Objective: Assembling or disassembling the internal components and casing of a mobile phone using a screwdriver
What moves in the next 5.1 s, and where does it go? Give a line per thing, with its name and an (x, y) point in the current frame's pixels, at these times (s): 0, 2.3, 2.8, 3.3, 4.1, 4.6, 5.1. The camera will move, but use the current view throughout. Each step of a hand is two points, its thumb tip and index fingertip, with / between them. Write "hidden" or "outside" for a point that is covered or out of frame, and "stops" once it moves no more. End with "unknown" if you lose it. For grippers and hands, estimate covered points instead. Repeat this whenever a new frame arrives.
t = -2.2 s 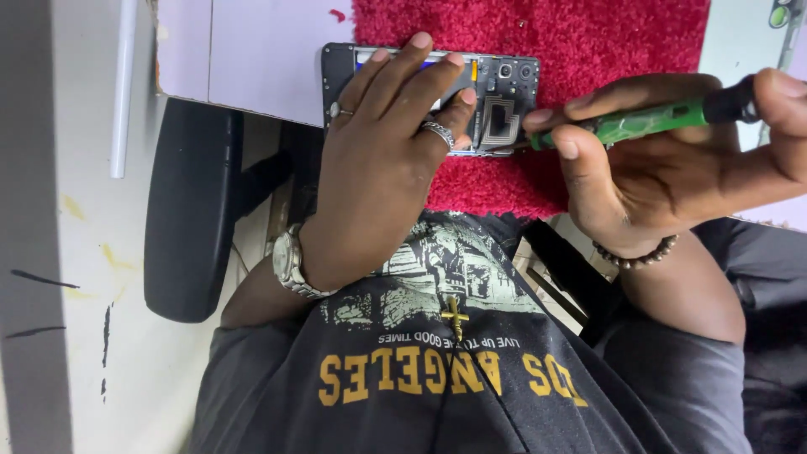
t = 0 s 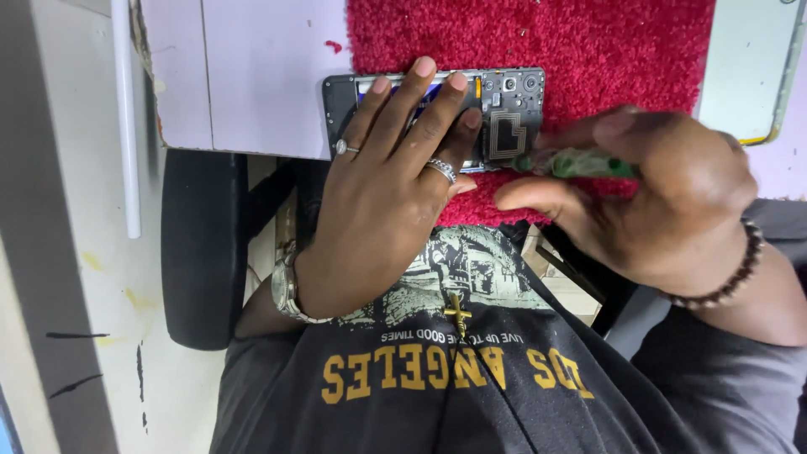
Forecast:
green-handled screwdriver: (577, 164) outside (667, 13) (660, 14) (647, 28) (603, 44) (585, 122)
left hand: (468, 171)/(479, 109) (516, 158)/(484, 106) (507, 113)/(496, 131) (510, 116)/(496, 135) (435, 115)/(455, 100) (456, 111)/(454, 106) (451, 118)/(444, 123)
right hand: (515, 198)/(552, 149) outside (631, 24)/(615, 16) (622, 25)/(615, 26) (582, 57)/outside (547, 69)/outside (545, 155)/(562, 123)

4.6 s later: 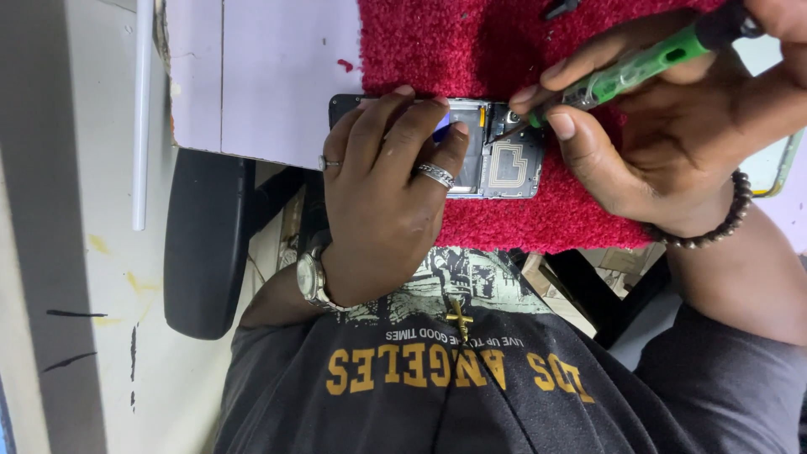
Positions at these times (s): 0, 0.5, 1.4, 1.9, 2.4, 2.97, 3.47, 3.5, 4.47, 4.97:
green-handled screwdriver: (612, 82) (588, 156) (592, 109) (575, 127) (572, 140) (633, 38) (601, 25) (601, 25) hidden hidden
left hand: (462, 129)/(460, 125) (456, 136)/(449, 140) (457, 138)/(452, 139) (457, 144)/(456, 143) (460, 136)/(451, 149) (464, 127)/(450, 147) (466, 128)/(447, 157) (466, 128)/(447, 156) (451, 145)/(466, 117) (485, 151)/(472, 110)
right hand: (555, 99)/(678, 12) (545, 184)/(566, 153) (514, 159)/(616, 80) (496, 182)/(581, 120) (514, 177)/(564, 137) (654, 12)/(699, 37) (529, 59)/outside (527, 58)/outside unknown

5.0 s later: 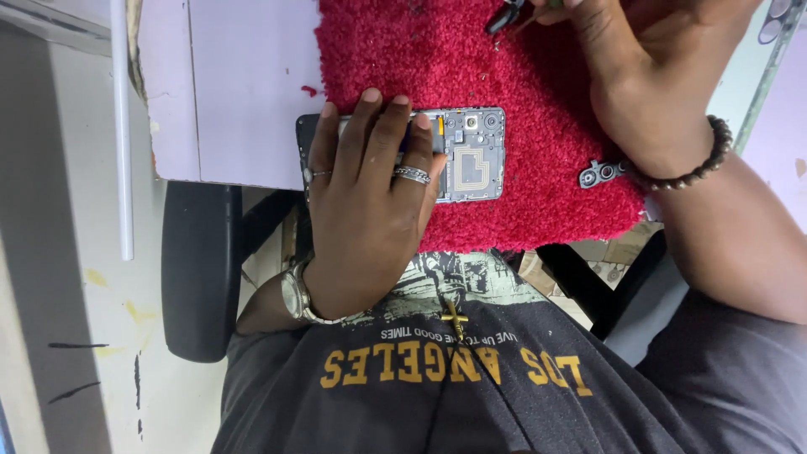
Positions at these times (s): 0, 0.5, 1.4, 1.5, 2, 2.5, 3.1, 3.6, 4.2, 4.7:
green-handled screwdriver: hidden hidden (590, 32) (592, 30) (590, 31) (588, 34) (596, 49) (598, 45) (586, 83) (570, 113)
left hand: (447, 158)/(425, 122) (444, 150)/(422, 128) (492, 128)/(461, 148) (493, 128)/(462, 147) (494, 132)/(464, 144) (496, 131)/(462, 146) (497, 156)/(472, 123) (473, 163)/(445, 139) (466, 158)/(441, 145) (485, 215)/(444, 142)

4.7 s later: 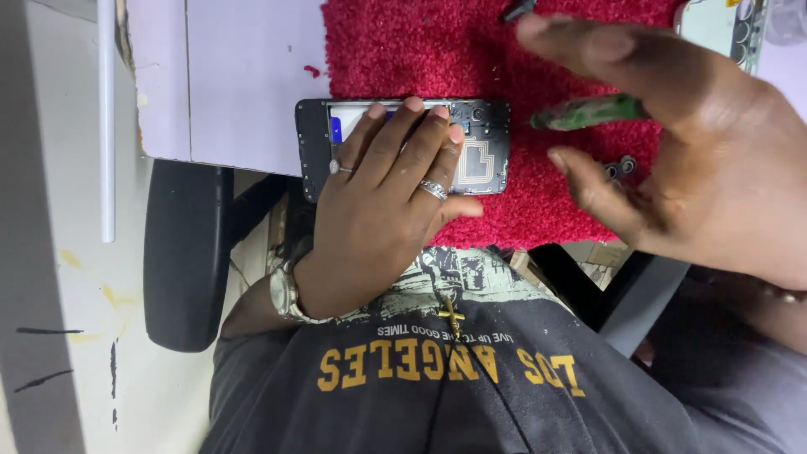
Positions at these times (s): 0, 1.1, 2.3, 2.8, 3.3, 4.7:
green-handled screwdriver: (593, 112) (601, 121) (625, 87) (635, 87) (642, 63) hidden
left hand: (490, 213)/(455, 136) (462, 156)/(442, 169) (481, 207)/(454, 156) (478, 208)/(458, 156) (477, 214)/(457, 160) (478, 210)/(461, 152)
right hand: (550, 153)/(573, 38) (584, 151)/(608, 80) (559, 109)/(689, 28) (549, 112)/(650, 50) (579, 103)/(654, 23) unknown

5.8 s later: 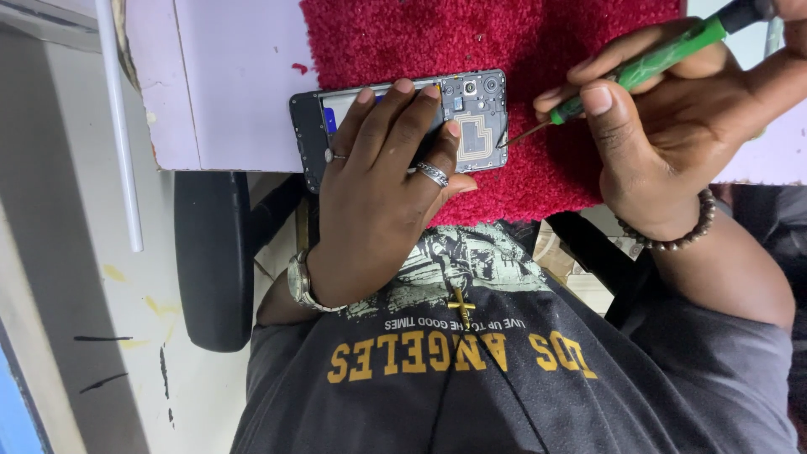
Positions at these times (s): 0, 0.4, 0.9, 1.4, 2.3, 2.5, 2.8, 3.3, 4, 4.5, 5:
green-handled screwdriver: (627, 76) (628, 75) (626, 77) (627, 72) (623, 72) (623, 71) (622, 98) (576, 149) (591, 130) (591, 135) (602, 143)
left hand: (478, 184)/(451, 130) (477, 182)/(452, 129) (479, 183)/(451, 130) (478, 177)/(449, 135) (478, 178)/(451, 134) (480, 179)/(450, 133) (479, 177)/(448, 137) (454, 136)/(436, 115) (487, 189)/(411, 102) (485, 193)/(409, 101) (485, 192)/(417, 100)
right hand: (592, 73)/(761, 6) (595, 72)/(758, 7) (589, 80)/(723, 26) (594, 71)/(762, 4) (593, 72)/(743, 9) (594, 68)/(746, 7) (578, 103)/(766, 32) (547, 173)/(554, 128) (538, 175)/(569, 134) (537, 193)/(551, 115) (550, 163)/(556, 102)

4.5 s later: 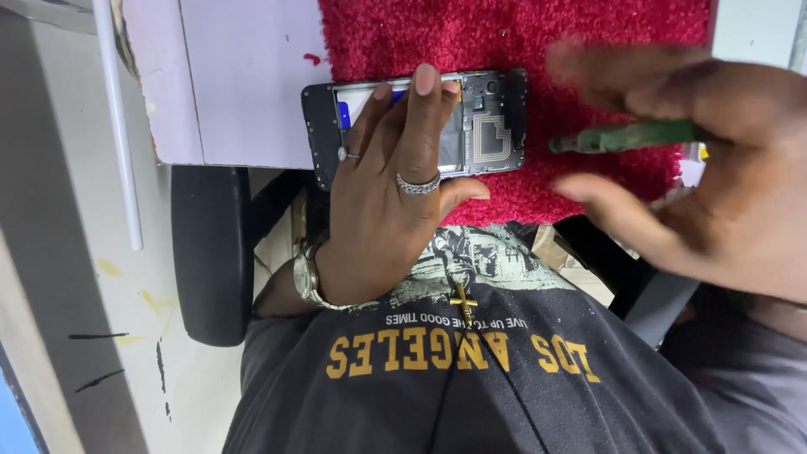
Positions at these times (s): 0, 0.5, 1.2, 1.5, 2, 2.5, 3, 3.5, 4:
green-handled screwdriver: (620, 137) (628, 145) (709, 109) (715, 66) (716, 55) (702, 58) (680, 67) (658, 88) (651, 91)
left hand: (495, 190)/(431, 95) (495, 188)/(438, 93) (505, 193)/(459, 100) (475, 132)/(496, 118) (494, 138)/(479, 118) (468, 185)/(472, 167) (457, 180)/(471, 167) (466, 207)/(464, 144) (468, 161)/(475, 154)
right hand: (559, 195)/(578, 115) (572, 164)/(582, 100) (746, 126)/(713, 89) (758, 47)/(721, 57) (714, 44)/(700, 40) (714, 54)/(703, 47) (696, 62)/(687, 54) (693, 85)/(672, 62) (689, 85)/(660, 54)

